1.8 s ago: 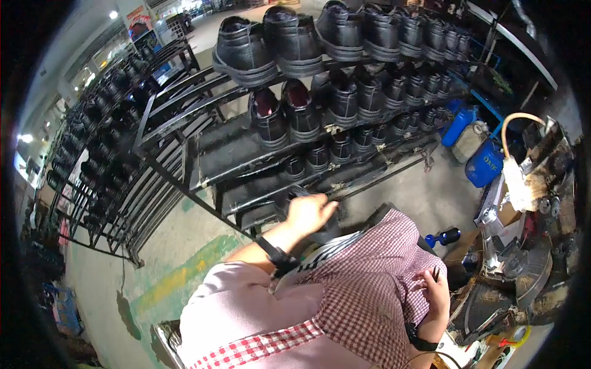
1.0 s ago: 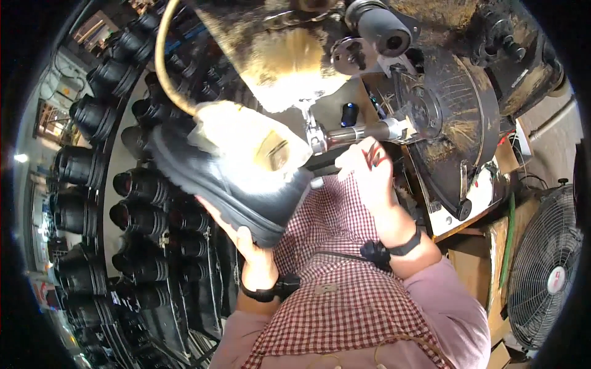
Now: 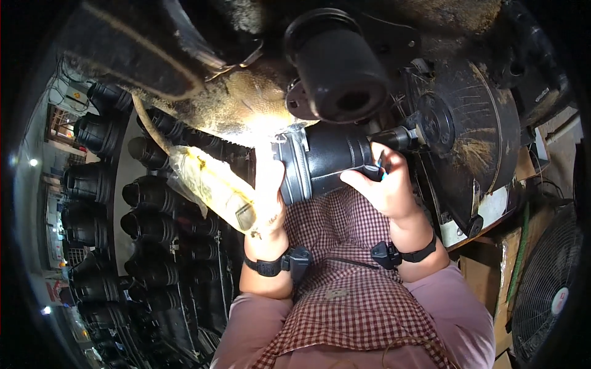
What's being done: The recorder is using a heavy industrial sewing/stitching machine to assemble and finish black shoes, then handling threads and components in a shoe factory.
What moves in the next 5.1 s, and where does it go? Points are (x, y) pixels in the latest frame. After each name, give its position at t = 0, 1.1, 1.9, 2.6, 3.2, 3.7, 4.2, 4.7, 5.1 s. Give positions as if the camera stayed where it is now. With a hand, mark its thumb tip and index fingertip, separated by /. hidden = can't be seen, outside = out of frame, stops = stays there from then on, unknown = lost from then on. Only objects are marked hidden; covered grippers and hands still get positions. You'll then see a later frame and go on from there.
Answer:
black leather shoe: (321, 162) (328, 198) (319, 171) (332, 182) (339, 198) (341, 200) (323, 175) (328, 159) (296, 192)
blue thread snips: (381, 169) hidden hidden hidden hidden hidden (381, 202) (399, 196) (354, 208)
left hand: (266, 151)/(286, 134) (330, 254)/(285, 183) (303, 192)/(286, 131) (271, 129)/(287, 120) (340, 221)/(298, 167) (302, 201)/(286, 156) (287, 163)/(286, 138) (282, 160)/(276, 130) (255, 196)/(230, 163)
right hand: (342, 178)/(351, 164) (372, 145)/(371, 149) (355, 127)/(344, 104) (368, 170)/(367, 155) (370, 172)/(363, 150) (398, 176)/(370, 165) (388, 171)/(369, 148) (409, 197)/(395, 183) (352, 204)/(351, 196)

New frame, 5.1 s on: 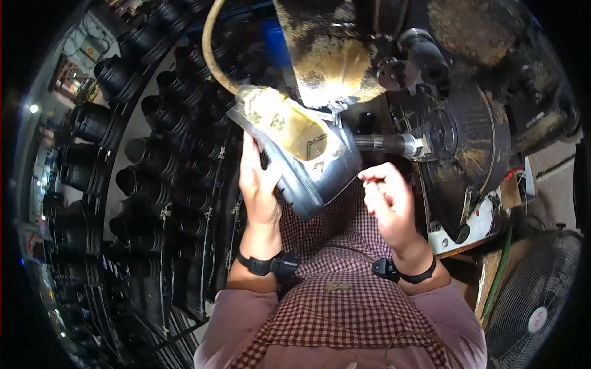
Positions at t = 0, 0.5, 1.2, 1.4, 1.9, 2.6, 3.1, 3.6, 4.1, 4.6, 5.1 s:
black leather shoe: (312, 171) (265, 175) (350, 219) (315, 220) (300, 263) (233, 241) (233, 230) (221, 251) (192, 295) hidden hidden
blue thread snips: (366, 191) (318, 197) (314, 198) hidden hidden hidden (334, 207) hidden hidden hidden hidden
left hand: (276, 166)/(253, 133) (270, 200)/(225, 173) (274, 212)/(223, 180) (270, 206)/(227, 175) (281, 206)/(234, 170) (263, 231)/(225, 203) (263, 233)/(221, 209) (239, 250)/(223, 210) (198, 298)/(202, 285) (201, 253)/(201, 255) (227, 232)/(235, 236)
right hand: (364, 187)/(364, 180) (304, 195)/(313, 188) (301, 198)/(312, 192) (412, 205)/(423, 183) unknown

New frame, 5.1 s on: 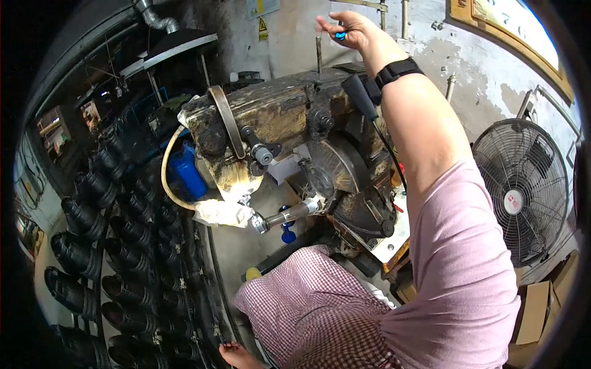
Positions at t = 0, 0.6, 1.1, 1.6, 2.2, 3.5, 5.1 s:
black leather shoe: hidden hidden (183, 352) (226, 364) (252, 285) (268, 226) (266, 237)
blue thread snips: (340, 36) hidden hidden (284, 299) (295, 259) (301, 217) hidden
left hand: (218, 345)/(227, 345) (219, 347)/(223, 349) (191, 361)/(173, 362) (223, 356)/(225, 367) (241, 303)/(224, 286) (232, 227)/(236, 223) (263, 239)/(239, 224)
right hand: (331, 14)/(333, 15) (353, 18)/(349, 22) (323, 270)/(312, 265) (275, 310)/(277, 308) (282, 263)/(290, 264) (281, 227)/(283, 218) (279, 214)/(269, 198)

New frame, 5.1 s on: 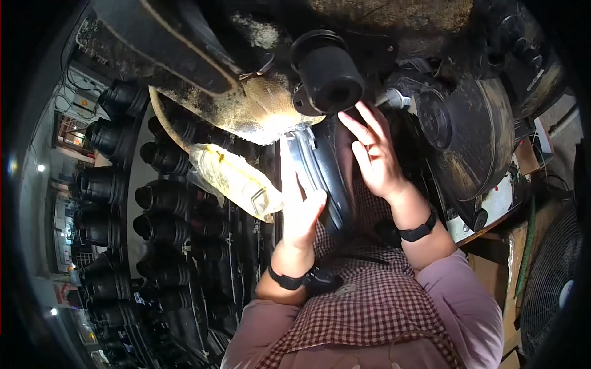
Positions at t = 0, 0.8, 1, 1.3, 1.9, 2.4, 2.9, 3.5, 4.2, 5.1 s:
black leather shoe: (325, 175) (331, 161) (339, 183) (340, 200) (345, 198) (329, 167) (330, 153) (232, 200) (278, 268) (219, 291)
black leather shoe: (208, 233) (208, 233) (208, 233) (208, 233) (208, 233) (208, 233) (208, 233) (208, 233) (208, 233) (199, 262)
blue thread snips: hidden hidden hidden hidden (409, 218) (383, 210) (395, 199) (308, 221) hidden hidden
left hand: (317, 184)/(292, 144) (284, 131)/(302, 120) (308, 154)/(298, 128) (283, 161)/(277, 133) (314, 207)/(294, 163) (288, 162)/(275, 130) (287, 158)/(283, 136) (282, 226)/(220, 214) (264, 272)/(273, 256) (218, 245)/(207, 248)
right hand: (354, 142)/(343, 116) (363, 146)/(364, 142) (366, 173)/(367, 159) (365, 178)/(360, 156) (395, 178)/(369, 164) (382, 186)/(367, 155) (390, 202)/(388, 183) (293, 220)/(301, 213) (333, 238)/(321, 227) (318, 237)/(306, 219)

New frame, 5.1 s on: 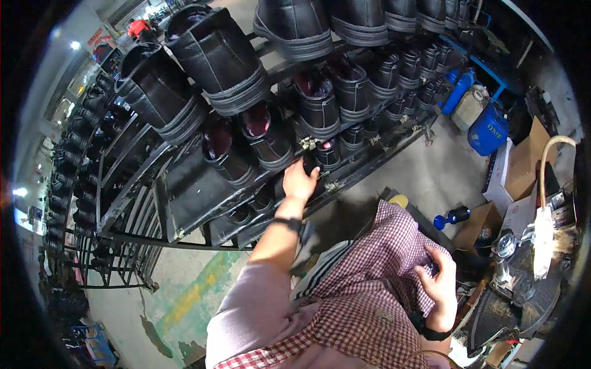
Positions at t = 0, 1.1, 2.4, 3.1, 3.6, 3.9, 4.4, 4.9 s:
black leather shoe: (303, 166) (474, 235) (473, 254) (474, 255) (492, 253) (490, 243) (481, 246) (484, 270)
blue thread snips: hidden (507, 259) (495, 287) hidden hidden hidden hidden hidden
left hand: (315, 168)/(302, 157) (487, 226)/(485, 198) (471, 214)/(468, 208) (480, 270)/(490, 224) (498, 286)/(505, 219) (505, 245)/(505, 210) (506, 210)/(507, 218) (509, 231)/(519, 213)
right hand: (420, 268)/(429, 249) (505, 249)/(496, 249) (492, 268)/(495, 280) (496, 263)/(497, 251) (507, 254)/(520, 240) (506, 246)/(515, 231) (495, 258)/(496, 256) (491, 279)/(503, 265)

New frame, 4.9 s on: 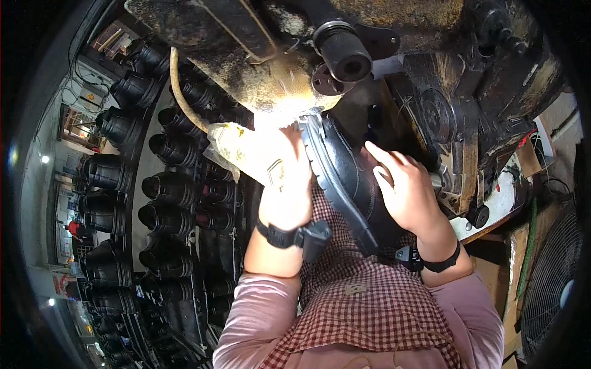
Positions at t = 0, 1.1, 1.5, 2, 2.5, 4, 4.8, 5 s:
black leather shoe: (346, 184) (339, 167) (326, 158) (271, 176) (258, 201) (224, 249) (224, 249) hidden
black leather shoe: (214, 218) (214, 218) (214, 218) (214, 218) (214, 218) (214, 218) (284, 217) (305, 215)
blue thread snips: hidden hidden (405, 179) (337, 199) hidden hidden (349, 192) hidden
left hand: (297, 145)/(289, 118) (292, 139)/(286, 119) (283, 158)/(292, 134) (269, 208)/(237, 182) (228, 229)/(247, 197) (245, 244)/(245, 240) (301, 242)/(290, 221) (290, 241)/(278, 208)
right hand: (377, 172)/(372, 148) (387, 162)/(374, 139) (399, 170)/(393, 168) (323, 197)/(332, 192) (290, 228)/(279, 208) (349, 221)/(350, 210) (341, 212)/(339, 202) (337, 213)/(340, 205)

